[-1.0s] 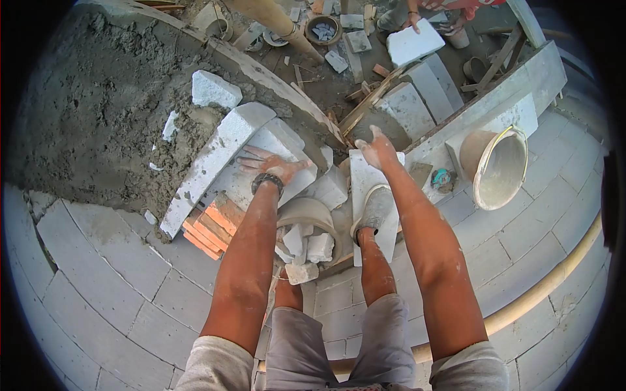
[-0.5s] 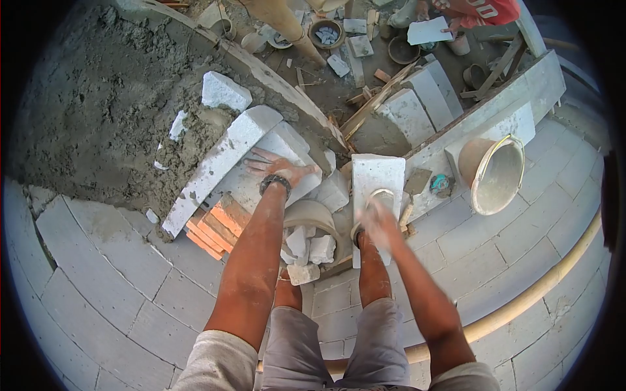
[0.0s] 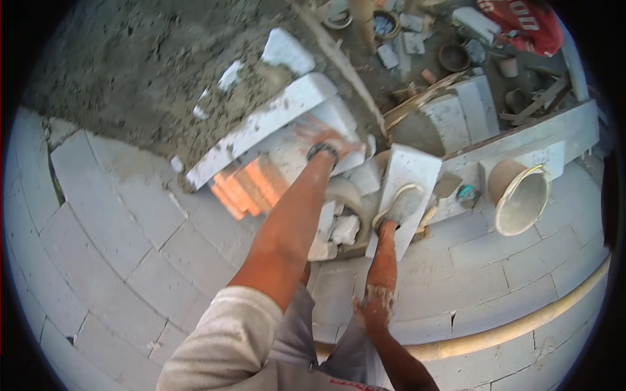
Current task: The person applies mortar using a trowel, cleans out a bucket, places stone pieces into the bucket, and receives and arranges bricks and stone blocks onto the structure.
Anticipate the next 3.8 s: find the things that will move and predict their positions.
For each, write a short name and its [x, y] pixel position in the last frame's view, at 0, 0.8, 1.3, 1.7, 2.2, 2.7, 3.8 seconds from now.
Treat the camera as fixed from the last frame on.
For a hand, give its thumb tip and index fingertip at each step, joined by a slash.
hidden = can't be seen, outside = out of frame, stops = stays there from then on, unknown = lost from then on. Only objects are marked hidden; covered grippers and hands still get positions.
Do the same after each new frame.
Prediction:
small beige stone chunk: [322, 250] [322, 250] [330, 269] [329, 268] [322, 261] [331, 262] [320, 251]
left hand: [362, 151]/[309, 117] [332, 257]/[301, 241] [313, 262]/[335, 258] [316, 268]/[330, 254] [331, 273]/[317, 247] [336, 276]/[330, 250] [327, 255]/[301, 234]
right hand: [354, 299]/[372, 285] [357, 295]/[374, 284] [357, 295]/[375, 286] [359, 294]/[381, 275] [359, 297]/[387, 279] [359, 297]/[386, 278] [366, 295]/[386, 281]

